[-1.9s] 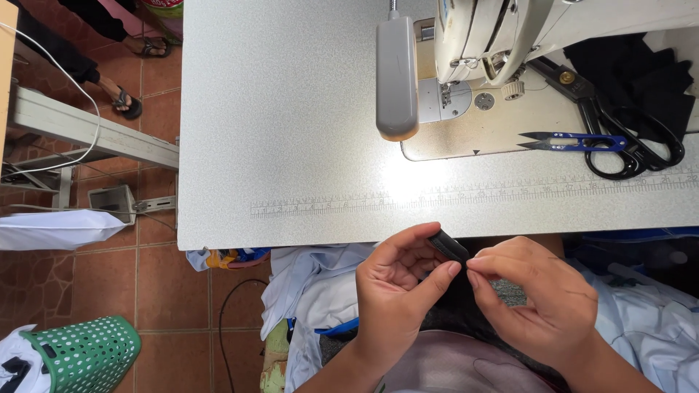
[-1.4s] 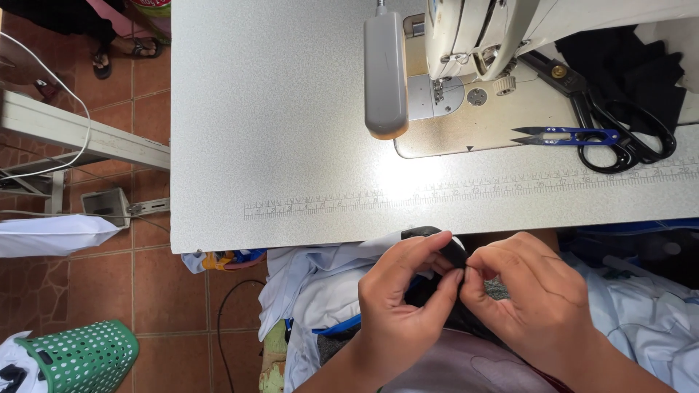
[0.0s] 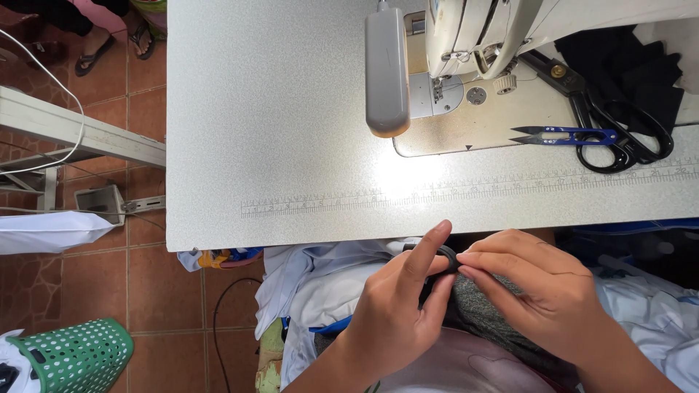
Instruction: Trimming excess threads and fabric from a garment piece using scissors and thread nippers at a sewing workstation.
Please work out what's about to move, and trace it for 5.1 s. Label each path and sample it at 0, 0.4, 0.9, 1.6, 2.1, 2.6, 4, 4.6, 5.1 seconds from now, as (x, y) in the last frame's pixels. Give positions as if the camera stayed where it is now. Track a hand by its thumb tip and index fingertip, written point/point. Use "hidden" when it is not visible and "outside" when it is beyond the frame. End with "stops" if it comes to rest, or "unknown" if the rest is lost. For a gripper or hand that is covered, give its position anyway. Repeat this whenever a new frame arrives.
black and white garment with blue trim: (446, 273) (446, 275) (441, 303) (444, 281) (440, 277) (446, 288) (446, 287) (451, 292) (452, 292)
left hand: (449, 274)/(441, 231) (450, 280)/(440, 231) (448, 308)/(440, 244) (424, 259)/(436, 246) (414, 256)/(425, 248) (412, 275)/(418, 263) (441, 269)/(398, 259) (456, 276)/(416, 268) (455, 272)/(415, 265)
right hand: (466, 273)/(463, 260) (456, 290)/(463, 268) (503, 318)/(500, 331) (451, 278)/(472, 254) (513, 251)/(502, 259) (474, 273)/(468, 254) (470, 265)/(463, 256) (479, 254)/(477, 259) (495, 284)/(481, 267)

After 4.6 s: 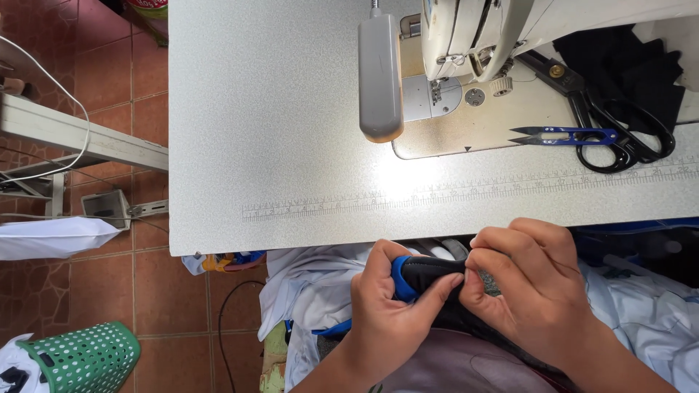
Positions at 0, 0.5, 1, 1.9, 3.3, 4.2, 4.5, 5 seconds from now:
black and white garment with blue trim: (450, 295) (452, 294) (458, 294) (455, 295) (440, 293) (446, 297) (442, 281) (444, 286)
left hand: (454, 278)/(415, 270) (454, 274)/(414, 268) (450, 278)/(417, 269) (428, 298)/(419, 281) (431, 280)/(422, 250) (442, 280)/(396, 222) (462, 289)/(410, 220) (443, 273)/(407, 237)
right hand: (477, 256)/(476, 261) (494, 286)/(480, 269) (476, 262)/(478, 258) (499, 272)/(487, 260) (455, 290)/(462, 280) (463, 279)/(462, 274) (486, 270)/(478, 269) (457, 297)/(466, 258)

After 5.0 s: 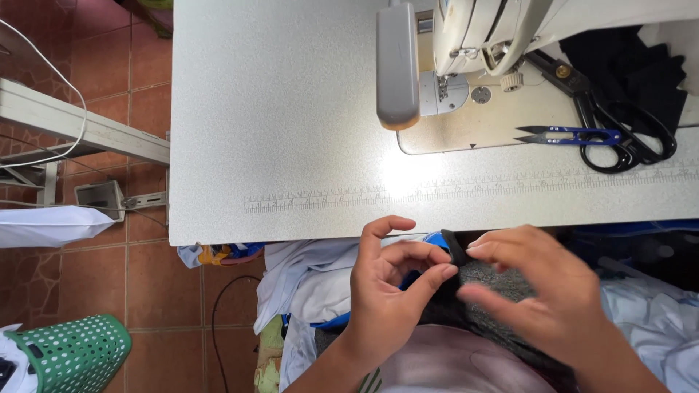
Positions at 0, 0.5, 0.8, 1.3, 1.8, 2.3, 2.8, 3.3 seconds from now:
black and white garment with blue trim: (450, 282) (454, 303) (459, 320) (432, 288) (473, 309) (474, 310) (460, 311) (447, 303)
left hand: (450, 268)/(414, 232) (452, 283)/(429, 239) (456, 306)/(436, 262) (426, 254)/(434, 233) (458, 296)/(468, 272) (428, 297)/(426, 299) (432, 264)/(432, 272) (433, 269)/(416, 278)
right hand: (462, 292)/(473, 254) (486, 284)/(475, 289) (490, 305)/(488, 319) (424, 306)/(445, 264) (537, 318)/(545, 298) (521, 290)/(507, 270) (457, 300)/(457, 306) (454, 284)/(461, 290)

